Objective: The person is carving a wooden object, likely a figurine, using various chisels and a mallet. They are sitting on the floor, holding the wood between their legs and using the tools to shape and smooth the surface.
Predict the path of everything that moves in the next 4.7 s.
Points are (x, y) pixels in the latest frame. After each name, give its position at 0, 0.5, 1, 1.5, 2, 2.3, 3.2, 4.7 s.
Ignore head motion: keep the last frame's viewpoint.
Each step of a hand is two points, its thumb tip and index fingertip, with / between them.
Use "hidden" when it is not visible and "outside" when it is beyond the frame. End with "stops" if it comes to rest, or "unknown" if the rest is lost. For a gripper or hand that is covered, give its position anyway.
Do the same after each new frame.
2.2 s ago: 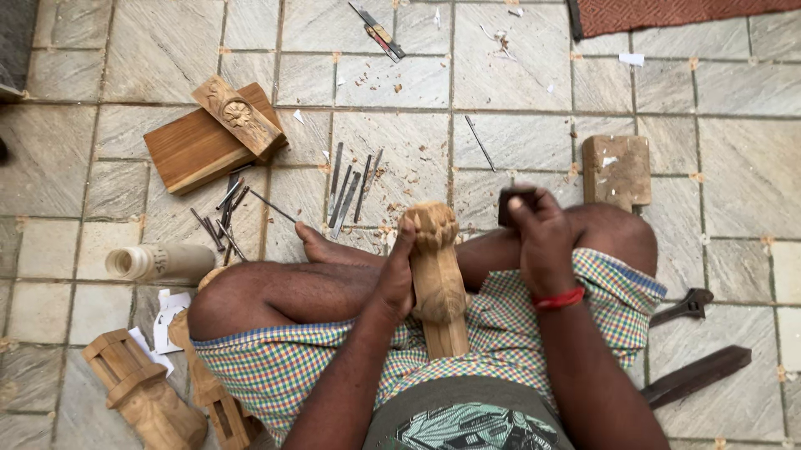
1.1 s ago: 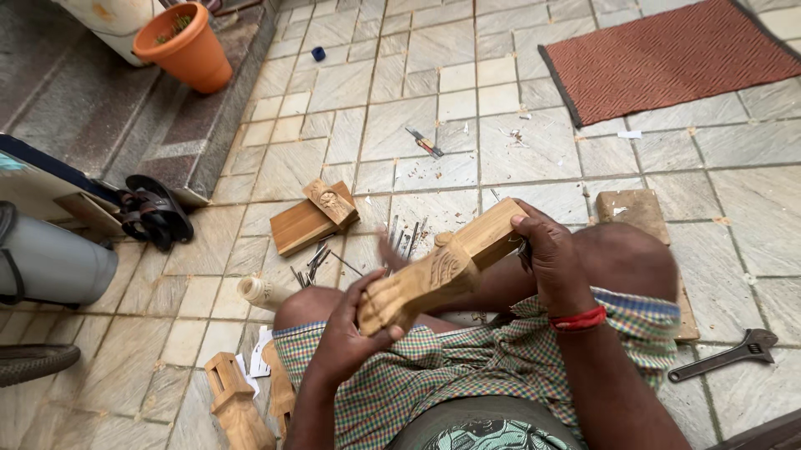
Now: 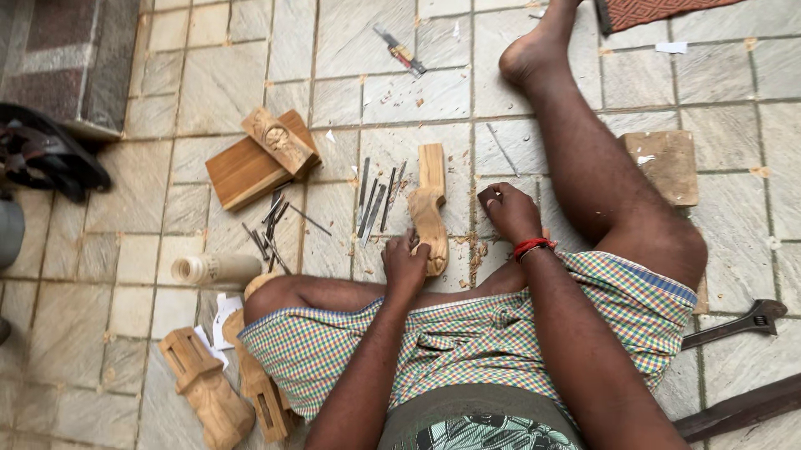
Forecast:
carved wooden lion-paw leg: (428, 210) (431, 203) (432, 212) (425, 226) (446, 232) (463, 222) (434, 206) (419, 218)
dark sandpaper piece: (491, 198) (482, 200) (478, 201) (476, 211) (506, 210) (503, 201) (494, 174) hidden
dark wooden mallet bar: (741, 410) (741, 410) (741, 410) (741, 410) (741, 410) (741, 410) (741, 410) (721, 403)
left hand: (427, 244)/(410, 229) (450, 247)/(414, 225) (447, 264)/(409, 237) (333, 204)/(342, 201) (423, 209)/(442, 200) (437, 247)/(433, 231) (438, 260)/(413, 240) (403, 211)/(394, 212)
right hand: (493, 203)/(494, 191) (485, 204)/(488, 194) (490, 203)/(492, 191) (457, 227)/(471, 217) (454, 260)/(467, 242) (484, 217)/(467, 183) (493, 213)/(487, 185) (755, 252)/(782, 263)

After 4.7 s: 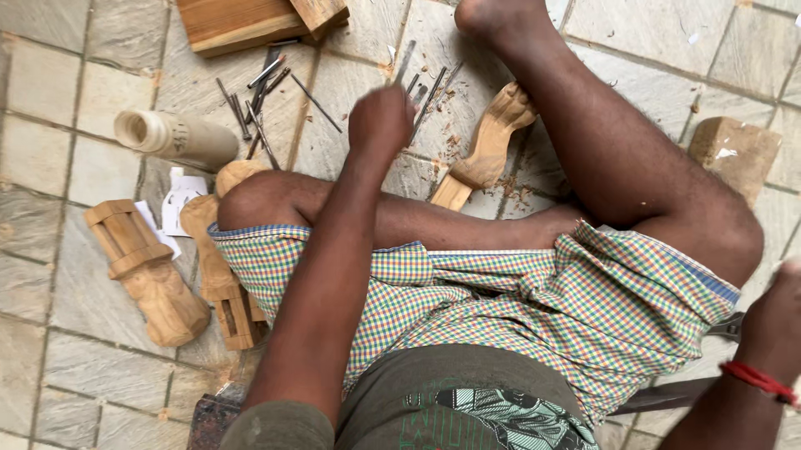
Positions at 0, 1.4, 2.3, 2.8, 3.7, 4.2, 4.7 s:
dark wooden mallet bar: (676, 395) (680, 143) (464, 95) (499, 100) (498, 83) (520, 84) (524, 85)
dark slender steel chisel: (428, 103) (416, 137) (420, 133) (430, 140) (428, 127) (434, 129) (439, 125)
left hand: (422, 122)/(407, 120) (441, 145)/(427, 135) (445, 145)/(431, 132) (445, 149)/(429, 133) (451, 147)/(439, 129) (454, 147)/(443, 131) (455, 146)/(447, 131)
right hand: (779, 276)/(790, 289) (626, 230)/(685, 168) (457, 110)/(412, 84) (455, 112)/(416, 82) (490, 100)/(454, 73) (497, 95)/(462, 70) (509, 96)/(479, 68)

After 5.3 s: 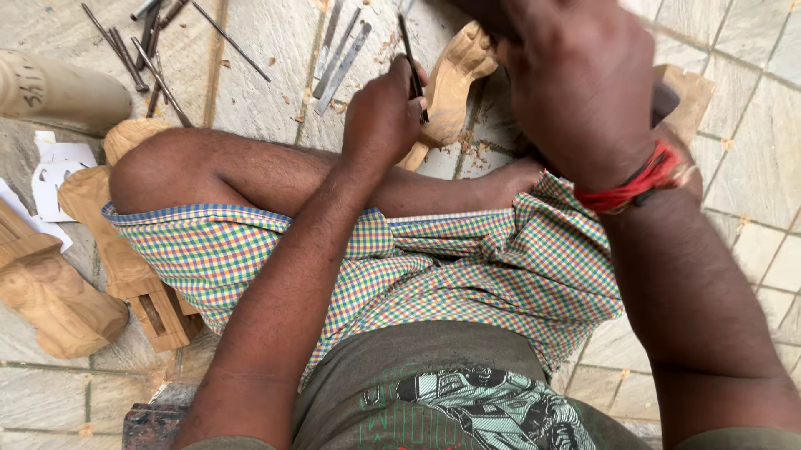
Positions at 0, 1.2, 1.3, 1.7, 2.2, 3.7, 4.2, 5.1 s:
carved wooden lion-paw leg: (449, 91) (449, 91) (449, 91) (449, 91) (467, 76) (454, 106) stops
dark wooden mallet bar: (551, 44) (584, 53) (594, 64) outside outside (703, 231) (702, 226) outside
dark slender steel chisel: (413, 67) (479, 43) (490, 49) (542, 20) (672, 109) (599, 9) outside outside
left hand: (427, 103)/(418, 83) (423, 97)/(421, 79) (424, 100)/(423, 81) (398, 63)/(392, 56) (457, 153)/(435, 114) (443, 91)/(441, 81) (440, 79)/(439, 63) (461, 65)/(459, 41)
right hand: (513, 47)/(499, 2) (533, 106)/(546, 19) (537, 108)/(548, 19) (725, 181)/(737, 127) (703, 231)/(725, 204) (697, 233)/(670, 238) (691, 234)/(668, 236) (603, 121)/(666, 27)

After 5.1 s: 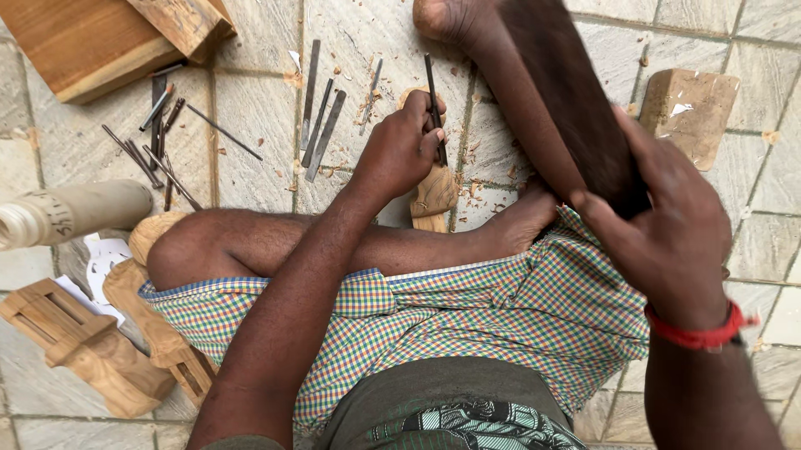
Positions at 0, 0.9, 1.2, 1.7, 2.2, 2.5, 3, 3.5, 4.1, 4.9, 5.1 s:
carved wooden lion-paw leg: (433, 175) (433, 175) (433, 175) (459, 177) (492, 212) (492, 244) (492, 244) (492, 244) (491, 201) outside outside
dark wooden mallet bar: (582, 112) (728, 357) (696, 351) (713, 385) stops
dark slender steel chisel: (436, 110) (372, 123) (361, 124) (372, 169) stops
short striped pencil: (156, 106) (156, 106) (156, 106) (156, 106) (156, 106) (156, 106) (186, 62) (459, 257) (651, 301) outside outside
left hand: (440, 132)/(434, 110) (349, 136)/(338, 135) (343, 147)/(335, 133) (431, 124)/(419, 141) (451, 109)/(437, 134) (340, 56)/(340, 62) (176, 67)/(182, 72) (424, 225)/(419, 224) (457, 141)/(441, 152) (517, 277)/(522, 217) (519, 272)/(517, 214)
right hand: (572, 197)/(619, 102) (699, 341)/(713, 352) (666, 336)/(681, 351) (522, 17)/outside outside outside outside (454, 248)/(462, 192) (612, 232)/(583, 224) (582, 359)/(619, 379) (582, 359)/(614, 382)

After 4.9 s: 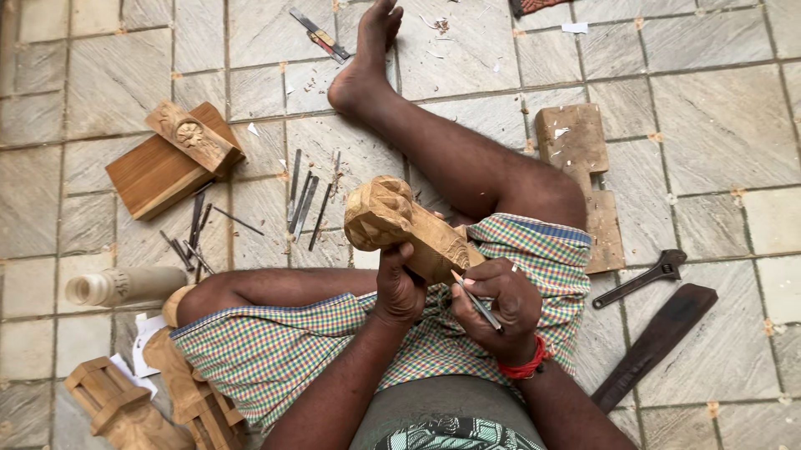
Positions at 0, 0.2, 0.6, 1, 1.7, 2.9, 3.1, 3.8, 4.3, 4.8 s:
carved wooden lion-paw leg: (411, 229) (404, 229) (398, 221) (399, 217) (391, 215) (347, 225) (344, 227) (337, 226) (336, 228) (330, 228)
short striped pencil: (477, 301) (465, 297) (453, 281) (458, 277) (454, 279) (431, 287) (432, 288) (436, 288) stops
left hand: (407, 247)/(416, 216) (406, 241)/(412, 215) (412, 236)/(416, 213) (413, 239)/(420, 218) (417, 234)/(424, 213) (418, 221)/(421, 202) stops
right hand: (454, 285)/(474, 285) (448, 280)/(465, 283) (447, 267)/(462, 271) (447, 268)/(463, 270) (451, 266)/(464, 272) (442, 281)/(452, 281) (443, 282)/(455, 283) (444, 286)/(456, 283) (444, 285)/(456, 283) (441, 277)/(450, 273)

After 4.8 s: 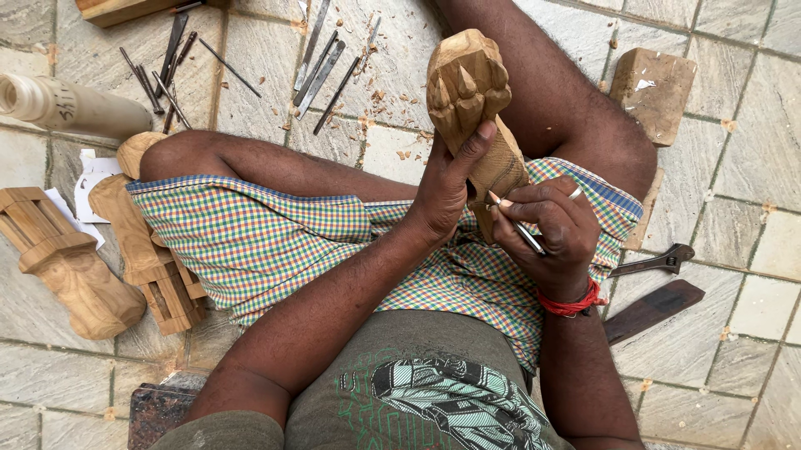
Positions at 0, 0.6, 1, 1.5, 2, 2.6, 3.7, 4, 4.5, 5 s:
carved wooden lion-paw leg: (477, 125) (479, 123) (486, 98) (445, 80) (418, 115) stops
dark wooden mallet bar: (651, 312) (651, 312) (651, 312) (651, 312) (651, 312) (651, 312) (650, 335) (659, 333) (648, 79) (545, 43)
dark slender steel chisel: (337, 96) (337, 96) (337, 96) (337, 96) (385, 78) (358, 117) (457, 32) (452, 38) (450, 44) (434, 40)
short striped pencil: (517, 224) (535, 201) (670, 228) (613, 153) (495, 141) (464, 106) (464, 128) stops
left hand: (481, 131)/(474, 104) (480, 132)/(470, 106) (444, 74)/(428, 59) (410, 52)/(396, 49) (380, 93)/(371, 99) (347, 123)/(330, 124) (441, 100)/(448, 91) (445, 103)/(448, 92) (446, 106)/(450, 100) (448, 109)/(450, 96)
right hand: (491, 205)/(511, 206) (513, 182)/(530, 186) (673, 189)/(665, 176) (597, 180)/(600, 148) (497, 145)/(502, 156) (463, 111)/(484, 103) (610, 312)/(673, 344) (649, 317)/(643, 331) (638, 138)/(660, 98) (553, 108)/(581, 12)

